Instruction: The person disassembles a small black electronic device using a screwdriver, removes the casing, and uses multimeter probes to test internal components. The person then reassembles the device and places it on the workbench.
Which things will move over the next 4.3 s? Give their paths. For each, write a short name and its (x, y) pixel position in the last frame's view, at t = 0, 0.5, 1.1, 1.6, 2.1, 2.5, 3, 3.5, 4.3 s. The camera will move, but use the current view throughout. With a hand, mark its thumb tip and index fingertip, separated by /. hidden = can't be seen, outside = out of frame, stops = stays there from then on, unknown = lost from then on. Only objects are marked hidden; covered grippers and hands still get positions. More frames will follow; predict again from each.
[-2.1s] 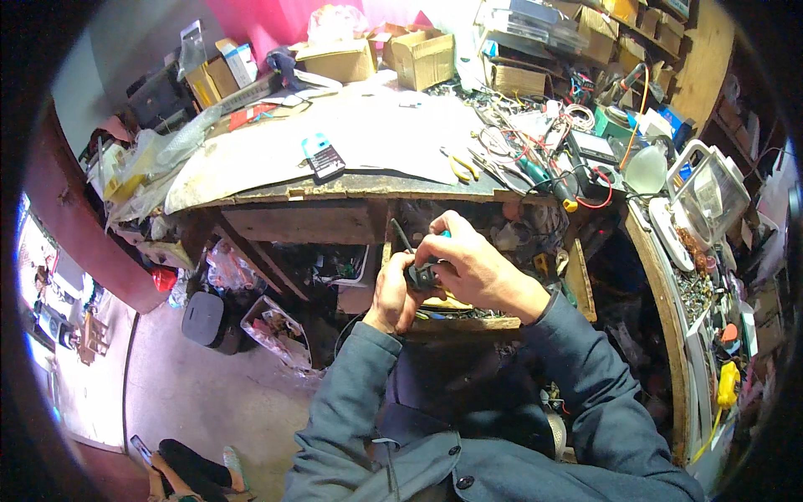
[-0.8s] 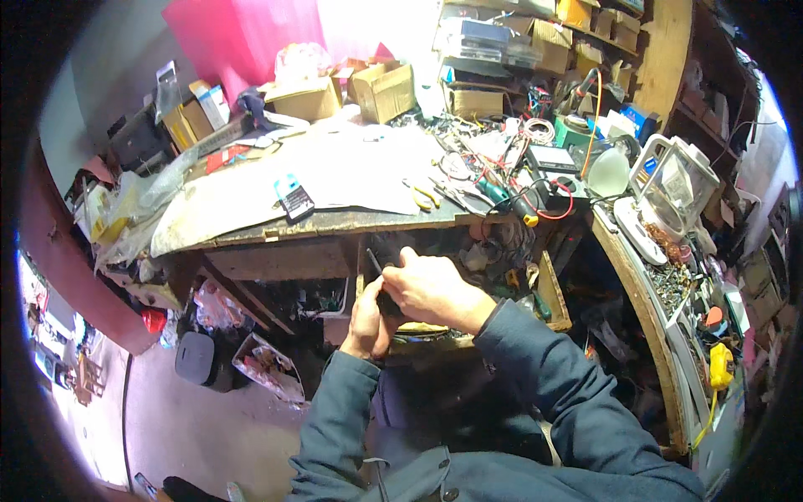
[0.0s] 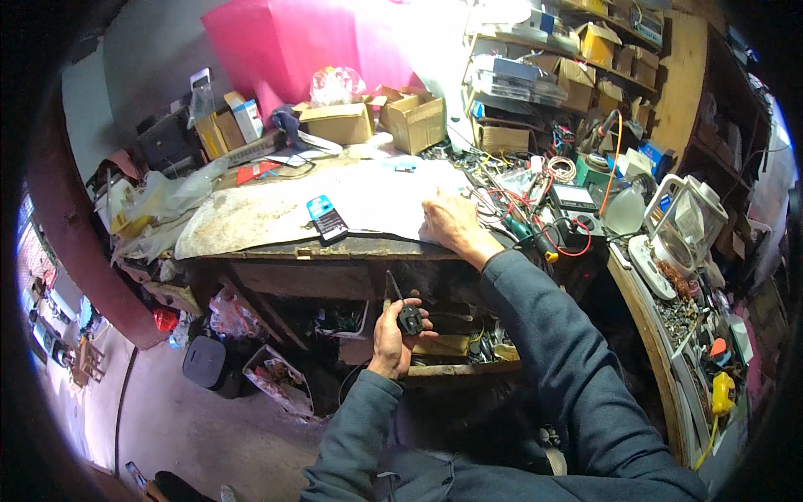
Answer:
teal-handled screwdriver: (440, 281) (458, 282) (437, 316) (424, 325) (422, 322) (420, 319) (429, 320) (426, 312) (419, 309)
black plug body with short cord: (409, 320) (402, 325) (408, 325) (410, 330) (410, 333) (405, 330) (401, 331) stops
left hand: (396, 302)/(416, 302) (389, 305)/(412, 305) (395, 304)/(416, 305) (398, 311)/(414, 313) (402, 312)/(420, 319) (393, 313)/(415, 321) (384, 309)/(405, 312) stops
right hand: (427, 219)/(433, 216) (456, 289)/(444, 269) (427, 325)/(428, 308) (419, 320)/(430, 324) (429, 328)/(428, 318) (424, 312)/(436, 312) (420, 329)/(420, 308) (419, 320)/(423, 306) (417, 318)/(421, 306)

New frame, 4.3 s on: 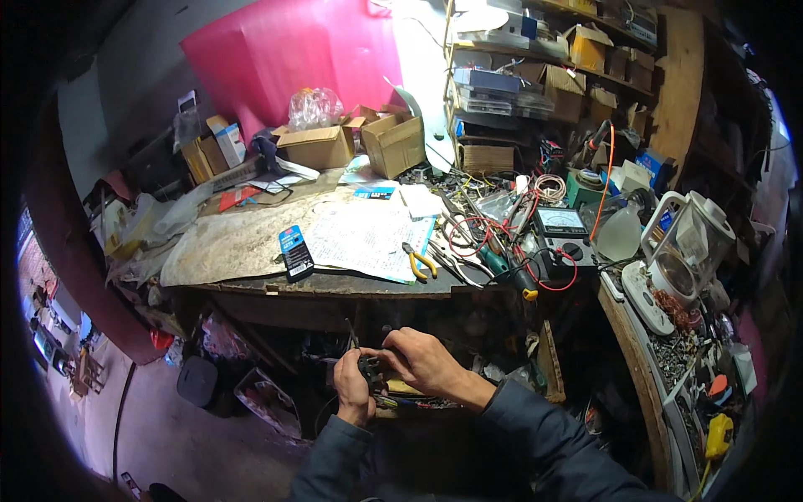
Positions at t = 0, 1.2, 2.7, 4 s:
teal-handled screwdriver: (386, 349) (385, 352) hidden (418, 366)
black plug body with short cord: (368, 369) (372, 367) (396, 345) (368, 364)
left hand: (351, 351)/(373, 355) (356, 345)/(376, 346) (386, 346)/(397, 346) (350, 339)/(373, 342)
right hand: (384, 358)/(390, 346) (393, 350)/(388, 335) (399, 359)/(399, 356) (403, 375)/(404, 351)

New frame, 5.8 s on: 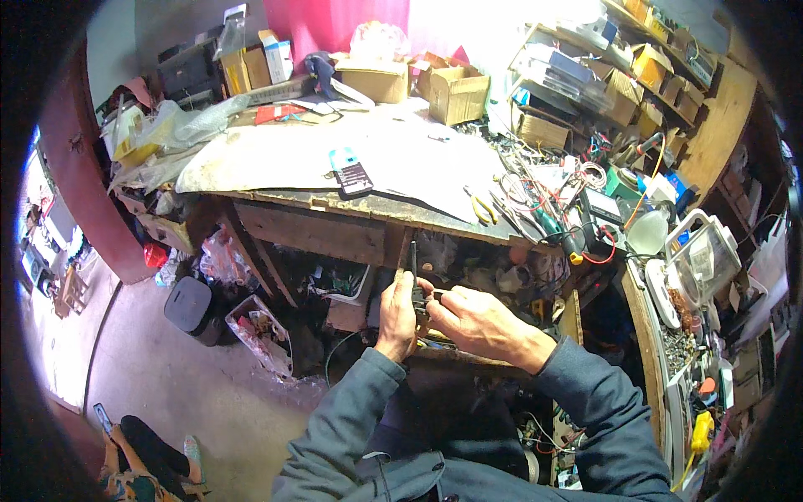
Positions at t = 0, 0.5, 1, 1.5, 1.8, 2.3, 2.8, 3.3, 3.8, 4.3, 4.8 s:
black plug body with short cord: (418, 302) (412, 298) (411, 296) (412, 296) (408, 295) (410, 296) (409, 293) stops
left hand: (403, 272)/(426, 286) (398, 272)/(422, 286) (395, 269)/(418, 280) (394, 268)/(417, 279) (392, 268)/(415, 278) stops
right hand: (442, 326)/(441, 316) (436, 302)/(437, 288) (429, 311)/(438, 291) (421, 311)/(427, 291) (424, 312)/(425, 283) (429, 301)/(430, 282) (422, 305)/(425, 283) (430, 299)/(430, 286) (419, 304)/(426, 285) (422, 297)/(427, 278) (426, 307)/(426, 290)

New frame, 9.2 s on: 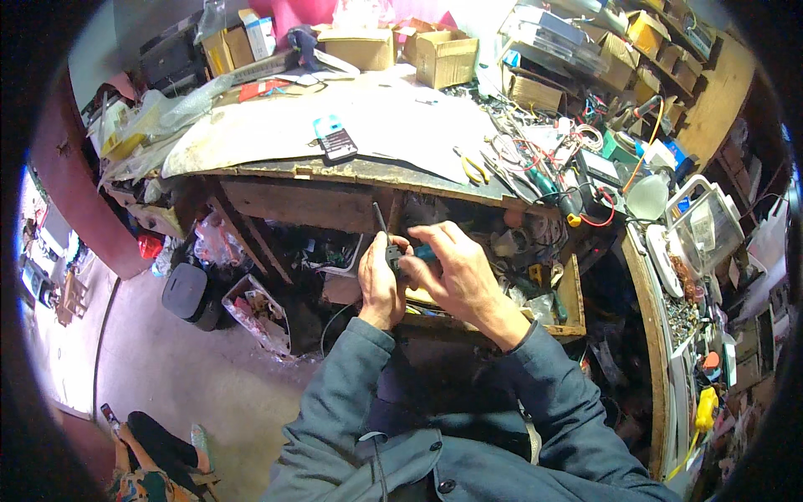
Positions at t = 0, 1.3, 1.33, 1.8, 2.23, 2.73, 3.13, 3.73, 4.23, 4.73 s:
teal-handled screwdriver: (424, 252) hidden hidden hidden (424, 269) (428, 262) (426, 264) (417, 244) (436, 230) hidden
right hand: (417, 265)/(414, 244) (424, 275)/(414, 257) (425, 275)/(414, 257) (420, 270)/(420, 260) (419, 281)/(411, 247) (417, 272)/(422, 254) (427, 271)/(422, 258) (408, 269)/(415, 259) (423, 253)/(426, 248) (451, 155)/(457, 154)

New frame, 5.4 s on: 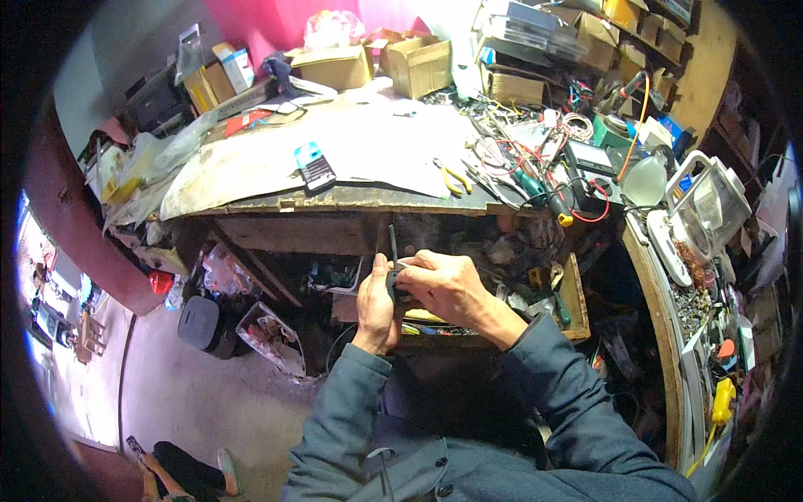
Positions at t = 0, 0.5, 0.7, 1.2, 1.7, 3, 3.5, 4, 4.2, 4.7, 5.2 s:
teal-handled screwdriver: hidden hidden (425, 258) (452, 263) (469, 252) hidden hidden hidden hidden hidden hidden
black plug body with short cord: (397, 281) (398, 281) (405, 276) (420, 273) (432, 258) (463, 236) (461, 234) (458, 234) stops
black plastic plug cover: hidden hidden (392, 288) (391, 286) (391, 287) (382, 188) (387, 177) (388, 174) (386, 172) (353, 148) (362, 153)
left hand: (375, 258)/(406, 264) (371, 258)/(403, 263) (371, 257)/(404, 260) (371, 255)/(407, 260) (368, 254)/(394, 266) (381, 173)/(384, 170) (384, 165)/(380, 165) (392, 171)/(383, 164) (393, 181)/(386, 164) (349, 142)/(355, 139) (358, 147)/(364, 145)
right hand: (405, 286)/(402, 277) (411, 285)/(410, 276) (423, 285)/(422, 272) (436, 276)/(436, 267) (445, 264)/(446, 255) (473, 239)/(473, 235) (470, 238)/(470, 235) (470, 235)/(468, 234) stops

